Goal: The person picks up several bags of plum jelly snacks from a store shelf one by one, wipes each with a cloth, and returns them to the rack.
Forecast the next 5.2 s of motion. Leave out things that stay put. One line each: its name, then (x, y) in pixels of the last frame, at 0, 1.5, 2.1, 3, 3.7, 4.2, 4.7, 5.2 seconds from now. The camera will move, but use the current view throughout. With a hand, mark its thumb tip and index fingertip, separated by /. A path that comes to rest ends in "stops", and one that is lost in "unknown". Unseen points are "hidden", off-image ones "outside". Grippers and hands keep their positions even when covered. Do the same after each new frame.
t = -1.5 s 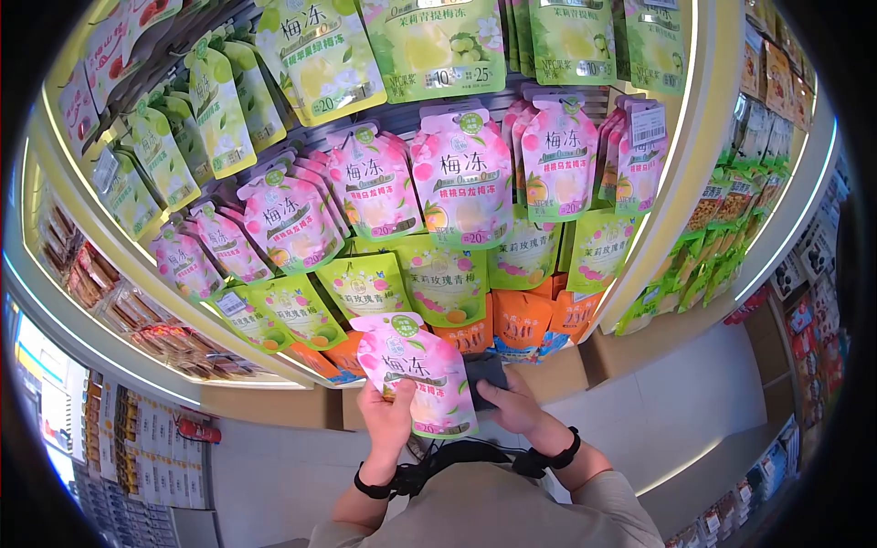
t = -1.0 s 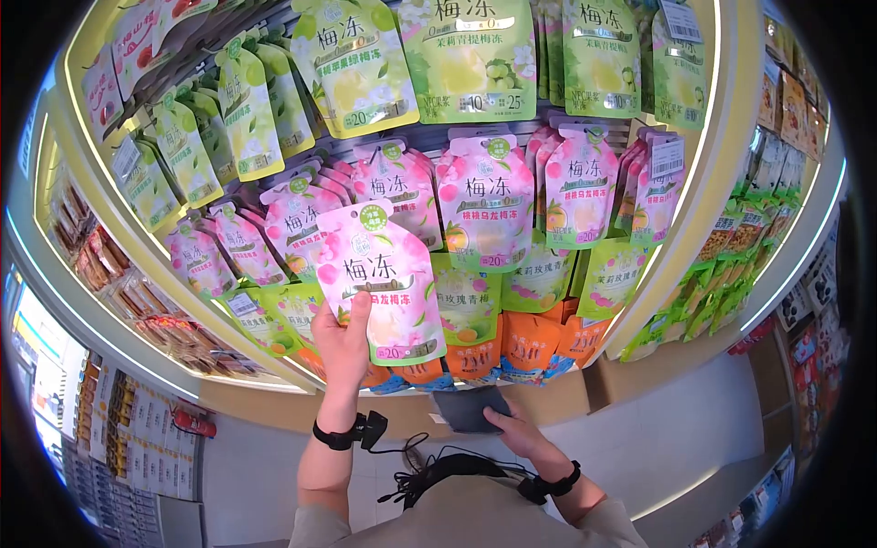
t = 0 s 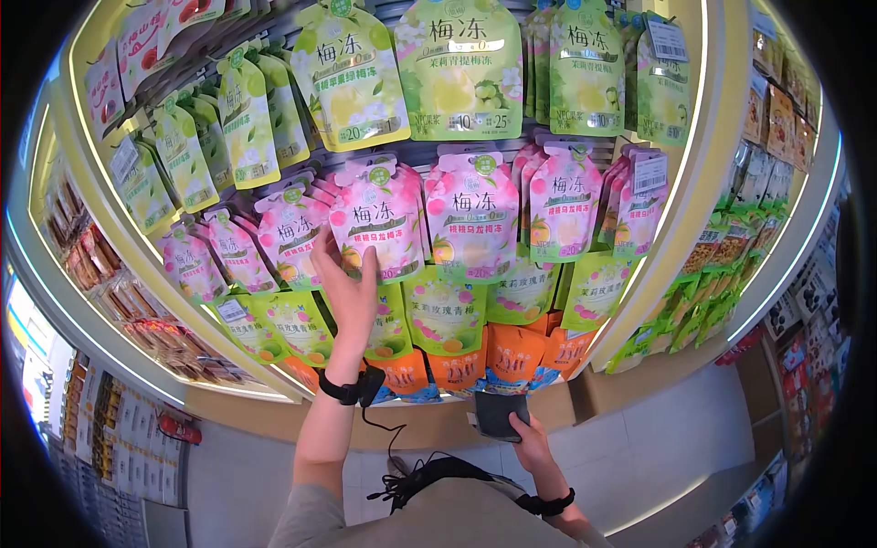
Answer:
dark gray cloth: (500, 415) (520, 427) (560, 374) (451, 377) hidden hidden (518, 433) (550, 424)
pink plum jelly bag: (471, 218) (484, 219) (511, 354) (434, 388) (401, 418) (412, 413) (456, 291) (480, 225)
left hand: (373, 249)/(348, 235) (499, 265)/(486, 251) (506, 394)/(493, 364) (450, 428)/(438, 394) (396, 425)/(379, 397) (405, 421)/(391, 395) (440, 298)/(436, 282) (466, 231)/(461, 218)
right hand: (514, 414)/(504, 405) (531, 426)/(521, 417) (554, 403)/(568, 369) (462, 413)/(444, 379) (465, 395)/(442, 386) (464, 411)/(445, 392) (532, 434)/(521, 424) (566, 426)/(556, 418)

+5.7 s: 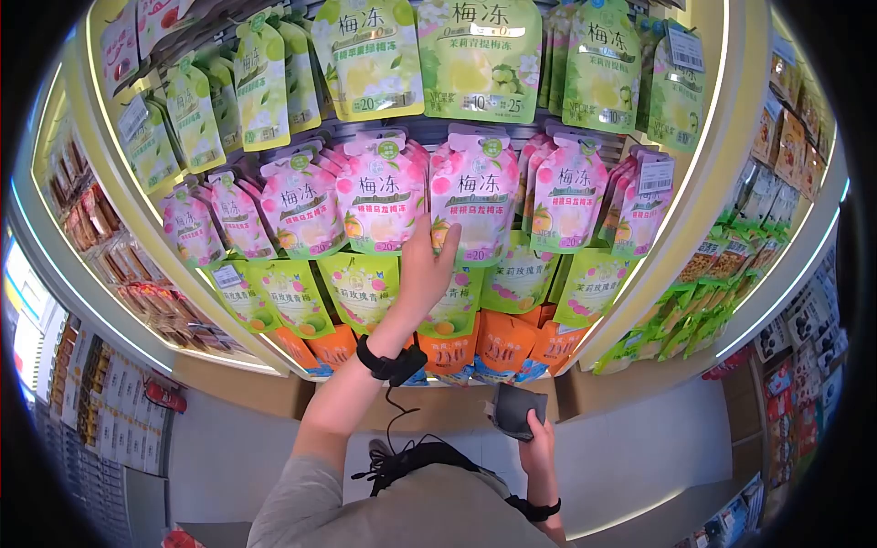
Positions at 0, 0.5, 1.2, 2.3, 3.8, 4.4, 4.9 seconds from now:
dark gray cloth: (518, 411) (469, 403) (359, 413) (342, 429) (202, 373) (248, 406) (256, 400)
pink plum jelly bag: (240, 218) (240, 218) (234, 215) (228, 227) (232, 350) (222, 375) (218, 343)
left hand: (456, 233)/(444, 218) (281, 260)/(264, 244) (239, 248)/(199, 229) (218, 262)/(225, 250) (228, 397)/(223, 364) (214, 384)/(213, 366) (205, 352)/(207, 339)
right hand: (533, 411)/(523, 401) (483, 402)/(476, 394) (366, 414)/(371, 404) (348, 430)/(352, 422) (210, 400)/(195, 372) (238, 403)/(240, 383) (249, 400)/(253, 385)

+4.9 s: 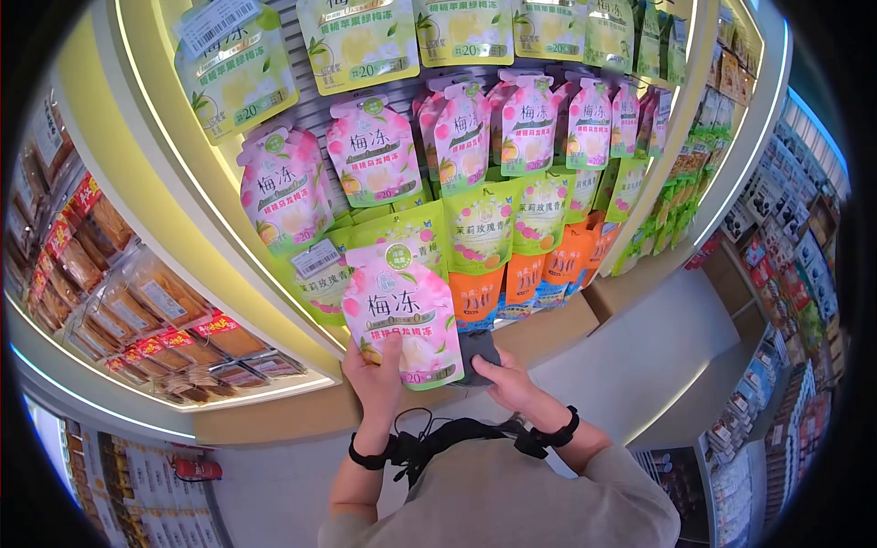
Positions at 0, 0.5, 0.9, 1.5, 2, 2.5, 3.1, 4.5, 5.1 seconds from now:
dark gray cloth: (477, 356) (513, 364) (521, 363) (511, 362) (498, 362) (496, 361) (484, 344) (460, 306) (431, 355)
pink plum jelly bag: (403, 315) (375, 182) (381, 165) (371, 162) stops
pink plum jelly bag: (285, 189) (285, 189) (285, 189) (285, 189) (281, 190) (283, 195) (289, 202) (417, 344) (363, 349)
left hand: (395, 333)/(381, 319) (364, 202)/(355, 192) (369, 179)/(362, 174) (372, 197)/(350, 184) (289, 219)/(253, 213) (288, 229)/(283, 221) (294, 241)/(292, 233) (401, 372)/(387, 351) (354, 368)/(342, 355)
right hand: (474, 360)/(455, 347) (528, 360)/(516, 352) (536, 360)/(525, 353) (524, 359)/(512, 353) (514, 355)/(503, 353) (508, 354)/(499, 350) (498, 339)/(488, 333) (457, 319)/(438, 301) (421, 364)/(403, 348)

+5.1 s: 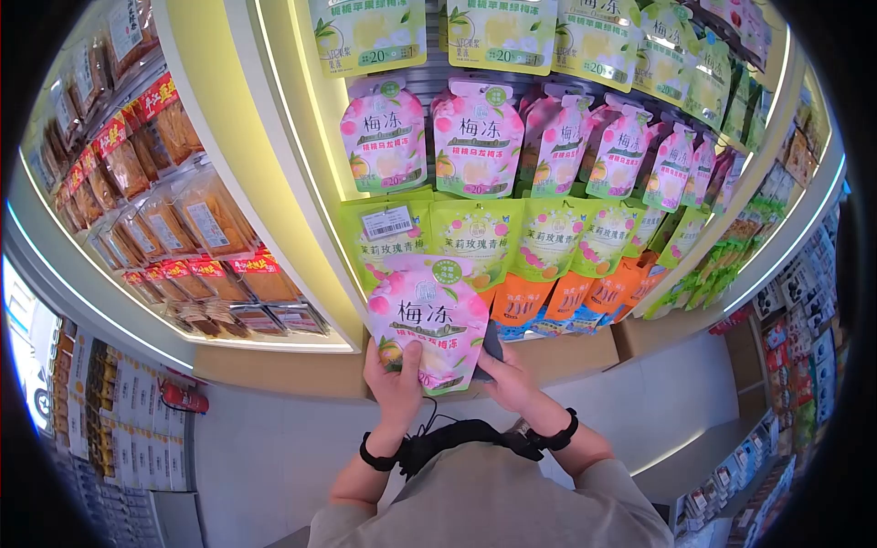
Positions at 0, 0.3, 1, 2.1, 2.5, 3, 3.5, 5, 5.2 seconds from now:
dark gray cloth: (491, 345) (478, 375) (521, 362) (604, 355) (657, 341) (679, 342) (682, 347) (696, 383) (717, 329)
pink plum jelly bag: (670, 169) (670, 169) (670, 169) (670, 169) (670, 169) (674, 166) (671, 167) (674, 361) (692, 350)
pink plum jelly bag: (428, 323) (375, 224) (383, 154) (396, 146) stops
left hand: (415, 341)/(402, 325) (365, 251)/(358, 242) (372, 175)/(365, 169) (567, 255)/(565, 247) (649, 272)/(648, 253) (680, 195)/(665, 166) (684, 199)/(671, 192) (691, 388)/(679, 366) (700, 373)/(694, 350)
right hand: (480, 352)/(463, 332) (496, 372)/(481, 363) (538, 361)/(527, 353) (618, 351)/(604, 347) (667, 339)/(658, 335) (688, 339)/(679, 335) (690, 344)/(681, 341) (697, 397)/(699, 383) (715, 354)/(720, 330)

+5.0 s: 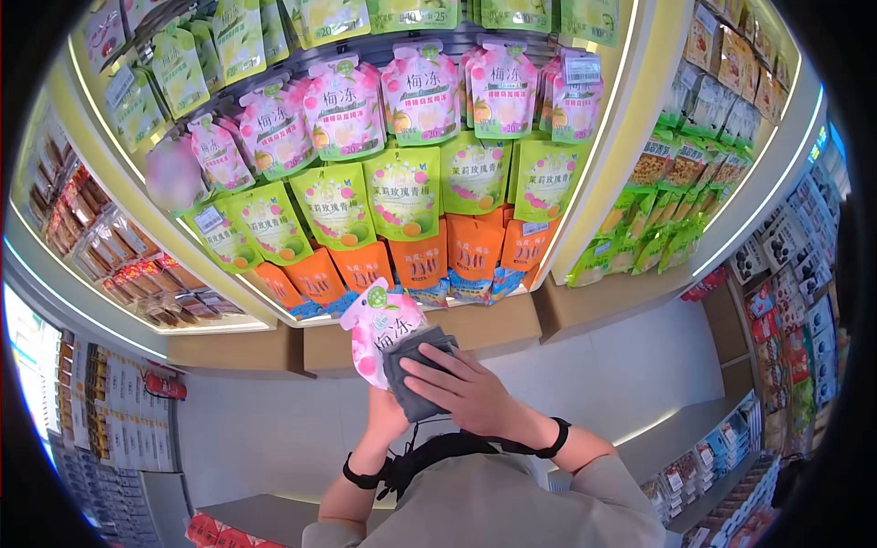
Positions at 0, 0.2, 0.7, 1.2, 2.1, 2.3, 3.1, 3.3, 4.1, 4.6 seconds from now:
dark gray cloth: (422, 373) (455, 298) (539, 257) (503, 250) (534, 287) (529, 287) (546, 289) (541, 289) (555, 281) (531, 225)
pink plum jelly bag: (385, 336) (454, 326) (495, 270) (455, 207) (433, 95) stops
pink plum jelly bag: (502, 92) (502, 92) (502, 92) (502, 92) (502, 92) (502, 92) (503, 88) (511, 91) (523, 131) (529, 199)
left hand: (429, 378)/(419, 344) (479, 360)/(468, 327) (481, 280)/(481, 274) (444, 209)/(439, 206) (420, 97)/(417, 100) (423, 102)/(410, 98) (513, 123)/(492, 112) (512, 120)/(505, 115) (515, 161)/(511, 153) (531, 251)/(516, 228)
right hand: (445, 394)/(409, 372) (467, 336)/(448, 300) (528, 268)/(517, 246) (497, 252)/(482, 239) (547, 283)/(538, 279) (540, 284)/(532, 283) (555, 285)/(546, 281) (551, 286)/(542, 283) (565, 279)/(556, 274) (540, 259)/(530, 221)

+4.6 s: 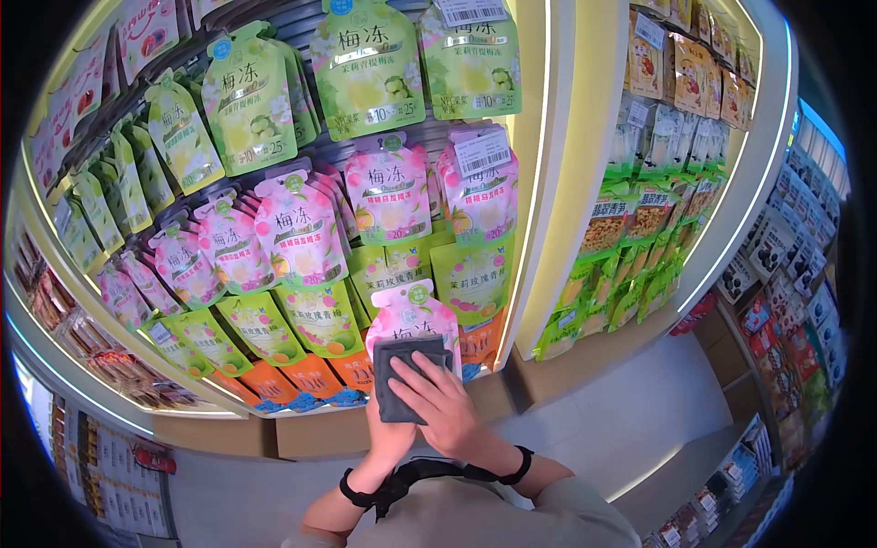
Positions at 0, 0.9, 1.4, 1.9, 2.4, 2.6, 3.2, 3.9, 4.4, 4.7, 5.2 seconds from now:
dark gray cloth: (410, 378) (466, 368) (486, 387) (500, 401) (502, 397) (493, 394) (496, 395) (474, 396) (477, 404) (474, 406) (464, 404)
pink plum jelly bag: (412, 342) (420, 392) (428, 380) (391, 227) (392, 211) (392, 205) stops
left hand: (423, 397)/(404, 372) (413, 407)/(405, 390) (412, 398)/(403, 380) (380, 253)/(374, 244) (380, 233)/(380, 229) (385, 227)/(386, 226) (399, 285)/(366, 256) (326, 291)/(309, 260) (322, 281)/(311, 255) (317, 294)/(303, 262) (273, 272)/(251, 243)
right hand: (426, 410)/(403, 377) (463, 386)/(444, 369) (460, 383)/(440, 367) (514, 397)/(503, 391) (516, 393)/(507, 387) (508, 390)/(499, 384) (508, 390)/(500, 384) (485, 391)/(477, 386) (487, 398)/(479, 395) (483, 401)/(474, 398) (473, 400)/(467, 396)

